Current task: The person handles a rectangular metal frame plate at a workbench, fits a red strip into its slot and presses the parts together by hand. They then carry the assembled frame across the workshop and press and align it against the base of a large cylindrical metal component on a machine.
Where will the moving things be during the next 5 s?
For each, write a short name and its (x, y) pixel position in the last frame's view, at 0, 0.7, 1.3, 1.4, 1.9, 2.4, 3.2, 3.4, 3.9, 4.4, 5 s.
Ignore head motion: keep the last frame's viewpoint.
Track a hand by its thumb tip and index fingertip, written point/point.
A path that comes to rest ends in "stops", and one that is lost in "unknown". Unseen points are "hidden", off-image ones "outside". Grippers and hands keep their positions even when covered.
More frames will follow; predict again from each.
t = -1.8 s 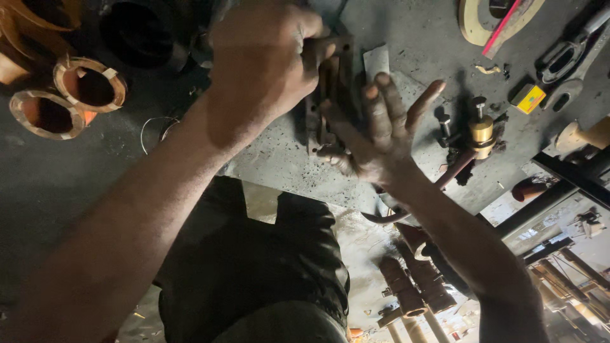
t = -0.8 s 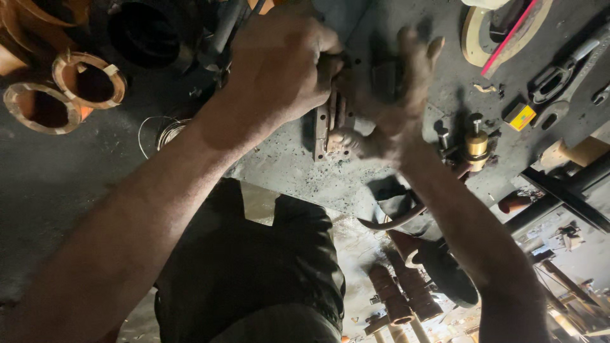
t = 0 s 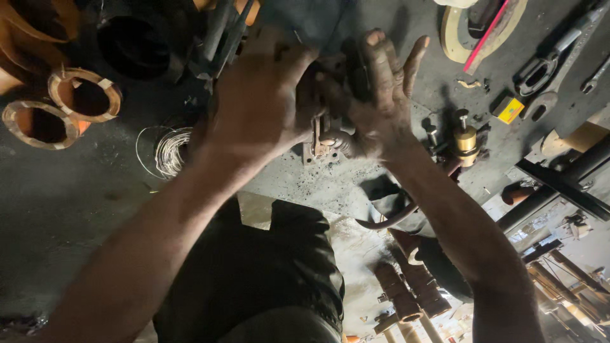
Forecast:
rectangular slotted metal frame plate: (322, 114) (322, 130) (323, 118) (323, 115) (324, 115) (326, 117) (327, 114) (328, 114) (332, 112) (326, 110) (325, 107)
left hand: (357, 90)/(331, 27) (338, 93)/(326, 26) (349, 75)/(332, 33) (348, 80)/(328, 33) (347, 91)/(332, 32) (353, 83)/(333, 35) (340, 96)/(334, 41) (343, 85)/(340, 37) (357, 51)/(354, 28) (341, 44)/(337, 40) (350, 54)/(332, 46)
right hand: (307, 125)/(299, 62) (356, 103)/(340, 80) (334, 89)/(315, 78) (340, 86)/(315, 78) (337, 97)/(317, 85) (341, 91)/(317, 76) (337, 125)/(313, 115) (338, 162)/(318, 154) outside (366, 100)/(381, 62) (293, 149)/(301, 104)

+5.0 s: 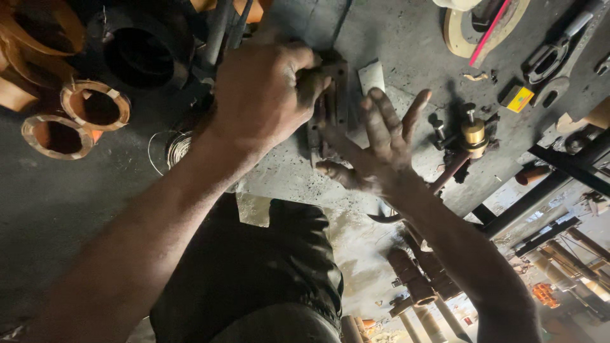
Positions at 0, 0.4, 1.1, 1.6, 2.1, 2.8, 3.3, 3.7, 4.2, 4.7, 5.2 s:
rectangular slotted metal frame plate: (329, 112) (325, 112) (327, 114) (329, 116) (332, 118) (340, 121) (363, 176) (322, 184) (269, 195) (314, 141) (365, 193)
clear strip with red edge: (492, 30) (492, 30) (492, 30) (492, 30) (492, 30) (492, 30) (492, 30) (492, 30) (492, 30) (500, 12) (476, 152)
left hand: (351, 58)/(332, 50) (350, 55)/(332, 47) (351, 59)/(333, 46) (348, 54)/(335, 42) (349, 62)/(334, 49) (365, 56)/(354, 45) (362, 56)/(368, 65) (268, 142)/(347, 96) (166, 143)/(301, 76) (247, 67)/(342, 40) (326, 179)/(385, 122)
right hand: (299, 154)/(304, 109) (308, 149)/(302, 106) (306, 182)/(305, 136) (311, 191)/(312, 153) (301, 169)/(315, 112) (305, 172)/(370, 117) (334, 190)/(461, 156) (372, 200)/(533, 182) (558, 40)/outside (523, 28)/(595, 11) (495, 218)/(519, 166)

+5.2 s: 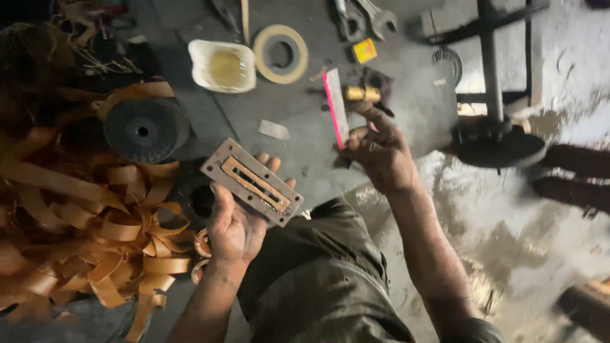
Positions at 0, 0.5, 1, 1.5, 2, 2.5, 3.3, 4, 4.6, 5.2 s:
rectangular slotted metal frame plate: (253, 182) (371, 213) (417, 263) (432, 316) outside outside outside outside outside outside
clear strip with red edge: (336, 109) (467, 213) (414, 316) outside outside outside outside outside outside outside
left hand: (216, 191)/(243, 153) (347, 207)/(369, 184) (415, 247)/(424, 246) (441, 294)/(440, 314) outside outside outside outside outside outside
right hand: (347, 137)/(350, 99) (489, 256)/(532, 233) outside/(475, 320) outside outside outside outside outside outside outside

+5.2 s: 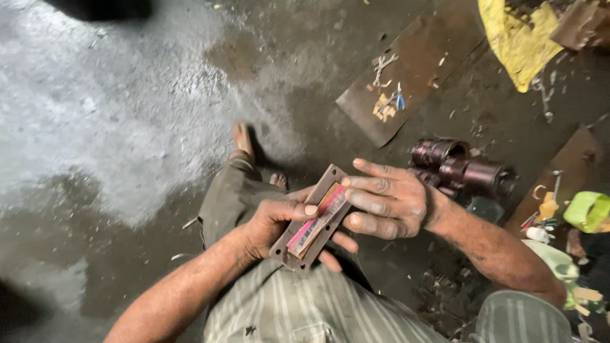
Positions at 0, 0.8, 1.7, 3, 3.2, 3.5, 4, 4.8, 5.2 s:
rectangular slotted metal frame plate: (314, 217) outside outside hidden hidden hidden hidden hidden hidden
clear strip with red edge: (317, 220) outside outside hidden hidden hidden hidden hidden hidden
left hand: (311, 207)/(350, 192) outside outside unknown
right hand: (362, 218)/(353, 215) outside outside unknown

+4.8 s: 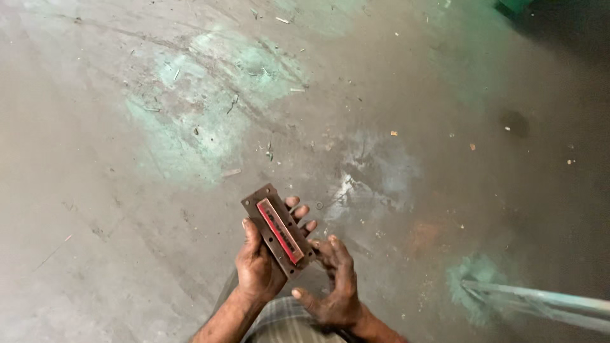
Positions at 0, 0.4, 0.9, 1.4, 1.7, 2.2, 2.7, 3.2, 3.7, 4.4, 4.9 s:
rectangular slotted metal frame plate: (279, 232) (264, 19) outside outside outside outside outside outside outside outside outside
clear strip with red edge: (280, 232) (264, 20) outside outside outside outside outside outside outside outside outside
left hand: (239, 221)/(284, 199) (235, 12)/(261, 1) outside outside outside outside outside outside outside outside outside
right hand: (301, 296)/(339, 242) (327, 73)/(341, 59) outside outside outside outside outside outside outside outside outside

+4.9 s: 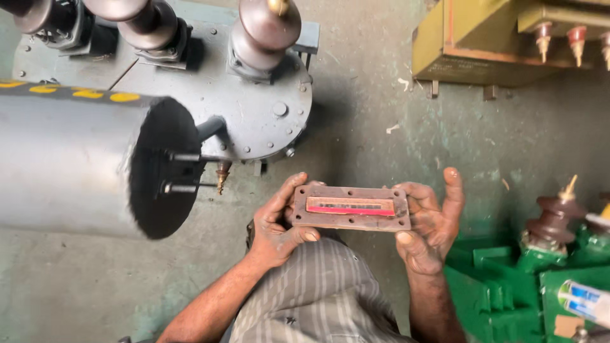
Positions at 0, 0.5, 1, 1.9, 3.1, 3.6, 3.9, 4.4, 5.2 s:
rectangular slotted metal frame plate: (351, 209) (371, 99) outside outside outside outside outside outside outside
clear strip with red edge: (351, 207) (371, 101) outside outside outside outside outside outside outside
left hand: (313, 241)/(300, 176) (360, 117)/(308, 81) (586, 21)/outside outside outside outside outside outside outside
right hand: (404, 235)/(453, 169) (435, 103)/(447, 28) outside outside unknown

